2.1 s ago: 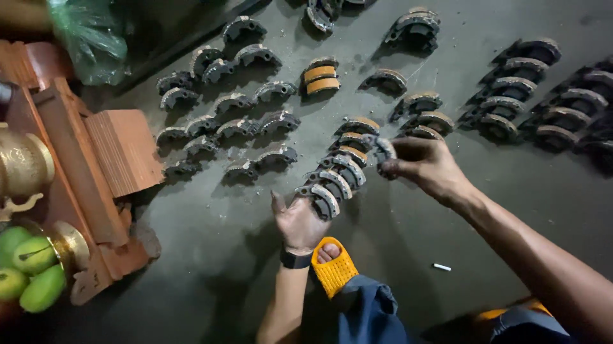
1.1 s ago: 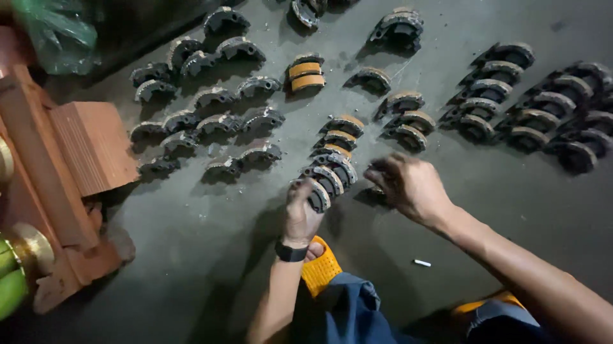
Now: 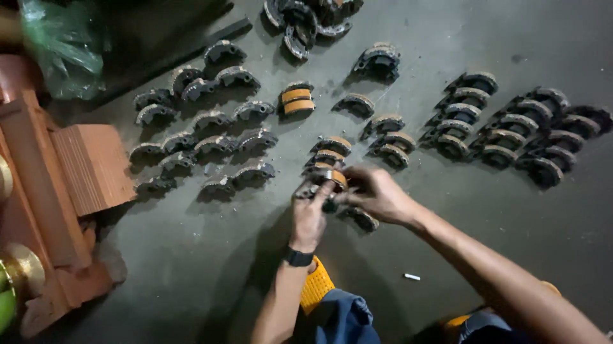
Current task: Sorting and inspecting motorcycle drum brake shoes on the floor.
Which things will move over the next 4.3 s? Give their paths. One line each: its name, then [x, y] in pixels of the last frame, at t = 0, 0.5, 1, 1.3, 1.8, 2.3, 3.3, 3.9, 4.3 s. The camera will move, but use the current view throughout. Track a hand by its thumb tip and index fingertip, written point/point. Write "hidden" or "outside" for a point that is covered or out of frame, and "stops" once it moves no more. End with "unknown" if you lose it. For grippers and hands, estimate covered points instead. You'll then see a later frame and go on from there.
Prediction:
bunch of orange-lined brake shoes: [326, 186] [340, 163] [332, 161] [324, 165] [321, 167] [292, 179] [304, 191] [291, 196] [288, 199]
left hand: [330, 180]/[333, 170] [342, 167]/[345, 164] [339, 168]/[340, 147] [339, 176]/[340, 158] [339, 177]/[339, 163] [302, 175]/[304, 167] [312, 188]/[312, 181] [302, 194]/[301, 186] [303, 195]/[301, 194]
right hand: [339, 200]/[339, 178] [351, 176]/[354, 161] [352, 174]/[358, 153] [347, 179]/[336, 154] [348, 177]/[339, 160] [406, 136]/[404, 130] [345, 192]/[343, 176] [343, 179]/[347, 171] [337, 194]/[332, 178]

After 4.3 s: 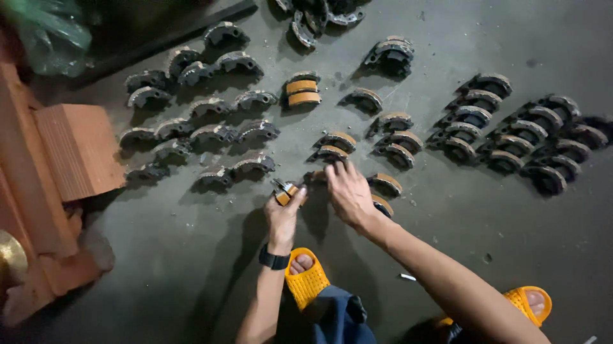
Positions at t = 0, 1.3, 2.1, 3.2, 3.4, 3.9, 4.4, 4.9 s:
bunch of orange-lined brake shoes: [286, 194] [297, 191] [296, 187] stops
orange-lined brake shoe: [331, 154] [338, 166] [324, 179] [323, 183] [324, 184] [325, 184] [324, 182] [332, 147]
orange-lined brake shoe: [338, 141] [338, 141] [338, 141] [334, 182] [335, 182] [335, 181] [335, 180] [344, 145]
left hand: [302, 191]/[299, 189] [315, 194]/[315, 186] [319, 189]/[316, 179] [317, 192]/[312, 182] [318, 194]/[315, 184] [318, 192]/[315, 182] [316, 190]/[316, 181] [315, 186]/[310, 180]
right hand: [337, 191]/[333, 174] [337, 183]/[341, 162] [341, 185]/[331, 162] [325, 204]/[339, 178] [325, 205]/[338, 176] [324, 201]/[337, 175] [323, 199]/[338, 174] [334, 168]/[344, 140]

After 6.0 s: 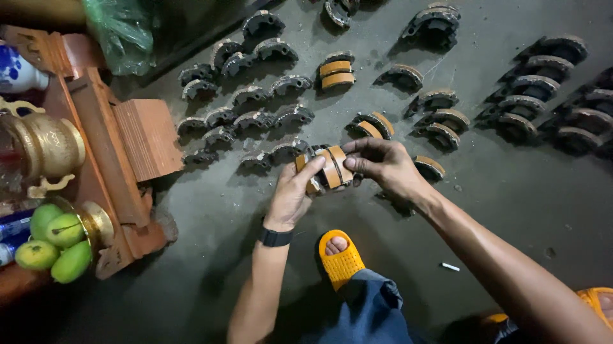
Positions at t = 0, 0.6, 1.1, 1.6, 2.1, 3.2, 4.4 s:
bunch of orange-lined brake shoes: [316, 172] [309, 184] [312, 186] [325, 177] [329, 173] [313, 167] hidden
orange-lined brake shoe: [340, 165] [355, 162] [352, 167] [351, 169] [350, 167] hidden hidden
orange-lined brake shoe: [367, 130] [367, 130] [367, 130] [367, 130] [367, 130] [367, 130] [340, 141]
orange-lined brake shoe: [380, 123] [380, 123] [380, 123] [380, 123] [380, 123] [380, 123] [352, 133]
left hand: [320, 160]/[331, 154] [308, 176]/[326, 164] [312, 178]/[330, 165] [327, 169]/[337, 174] [339, 169]/[343, 171] [310, 185]/[316, 175] [353, 139]/[356, 134]
right hand: [348, 162]/[344, 151] [367, 157]/[351, 148] [364, 160]/[349, 152] [360, 164]/[349, 155] [360, 167]/[353, 156] [335, 175]/[323, 149] [379, 125]/[374, 112]

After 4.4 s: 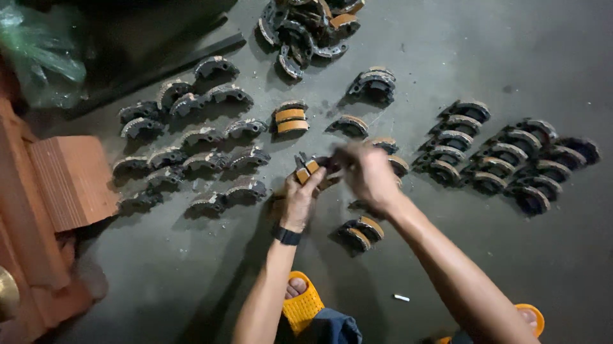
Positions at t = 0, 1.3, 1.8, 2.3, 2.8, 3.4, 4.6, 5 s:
orange-lined brake shoe: [302, 174] [313, 179] [304, 180] [304, 182] [303, 185] [298, 183] [293, 186] [311, 183]
orange-lined brake shoe: [312, 166] [325, 175] [315, 176] [315, 178] [314, 183] [309, 183] [304, 185] [318, 183]
worn brake shoe: [350, 125] [340, 171] [330, 173] [330, 177] [329, 182] [325, 183] [320, 184] [329, 183]
worn brake shoe: [383, 146] [383, 146] [389, 140] [349, 176] [343, 181] stops
worn brake shoe: [398, 164] [398, 164] [398, 164] [398, 164] [398, 164] hidden [347, 181] [353, 179]
left hand: [317, 173]/[319, 168] [340, 183]/[336, 174] [330, 185]/[327, 176] [331, 186]/[328, 177] [337, 192]/[331, 181] [331, 188]/[325, 181] [327, 192]/[323, 185] [318, 189]/[325, 176]
right hand: [342, 161]/[336, 149] [403, 148]/[398, 123] [381, 158]/[386, 141] [337, 194]/[355, 177] [338, 198]/[351, 181] [400, 158]/[395, 143] [339, 194]/[348, 177] [351, 178]/[353, 167]

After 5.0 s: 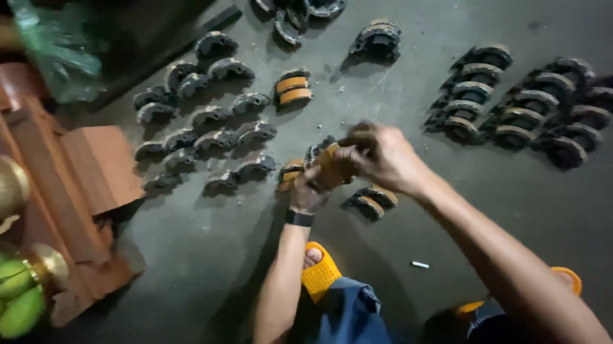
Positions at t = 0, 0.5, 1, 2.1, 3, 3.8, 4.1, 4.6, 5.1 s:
orange-lined brake shoe: [316, 164] [305, 170] [288, 169] [282, 175] [282, 172] [282, 176] [281, 175] [292, 161] [308, 143]
orange-lined brake shoe: [324, 164] [313, 169] [298, 168] [294, 175] [296, 172] [295, 174] [294, 174] [304, 163] [319, 145]
worn brake shoe: [330, 163] [320, 166] [307, 166] [307, 174] [307, 172] [306, 174] [306, 174] [315, 162] [329, 144]
worn brake shoe: [337, 161] [326, 162] [320, 168] [321, 175] [317, 173] [315, 175] [315, 176] [324, 162] [337, 145]
worn brake shoe: [346, 157] [330, 157] [328, 160] [328, 167] [333, 166] [332, 168] [333, 169] [344, 156] [353, 138]
worn brake shoe: [392, 139] [390, 136] [347, 152] [341, 162] [343, 163] [342, 165] [344, 165] [355, 154] [362, 137]
left hand: [319, 170]/[328, 156] [305, 173]/[313, 155] [304, 174]/[307, 160] [311, 186]/[312, 167] [309, 183]/[308, 175] [305, 182]/[299, 178] [304, 181]/[301, 177] [323, 171]/[319, 160] [336, 151]/[332, 145]
right hand: [341, 156]/[344, 144] [400, 141]/[405, 122] [345, 171]/[353, 151] [341, 177]/[344, 161] [335, 179]/[345, 163] [334, 181]/[341, 166] [335, 181]/[341, 166] [343, 169]/[354, 153] [351, 150]/[367, 137]

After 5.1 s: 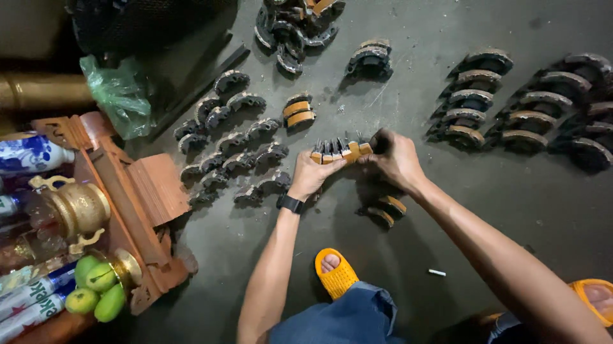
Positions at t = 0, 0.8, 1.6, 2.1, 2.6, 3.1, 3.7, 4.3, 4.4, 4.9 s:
orange-lined brake shoe: [316, 156] [315, 152] [302, 170] [290, 179] [286, 184] [286, 184] [286, 184] [273, 186] [273, 190] [267, 196]
orange-lined brake shoe: [328, 157] [325, 151] [316, 172] [305, 176] [301, 181] [301, 180] [302, 180] [287, 184] [287, 186] [279, 191]
worn brake shoe: [337, 156] [333, 150] [328, 174] [320, 173] [314, 177] [316, 175] [317, 175] [305, 184] [306, 186] [299, 190]
worn brake shoe: [347, 155] hidden [340, 169] [335, 170] [330, 174] stops
worn brake shoe: [354, 150] [347, 142] [336, 140] stops
worn brake shoe: [365, 148] [358, 145] [344, 135] stops
left hand: [343, 162]/[340, 156] [340, 155]/[336, 152] [330, 167]/[331, 166] [302, 163]/[317, 158] [297, 168]/[311, 161] [298, 169]/[311, 160] [298, 170]/[313, 161] [301, 185]/[303, 169] [301, 189]/[304, 172] [290, 196]/[292, 176]
right hand: [360, 160]/[375, 146] [357, 157]/[370, 144] [341, 169]/[341, 159] [335, 159]/[335, 157] [328, 162]/[330, 162] [329, 163]/[329, 157] [330, 163]/[331, 157] [338, 166]/[321, 152] [336, 165]/[320, 151] [336, 168]/[319, 158]

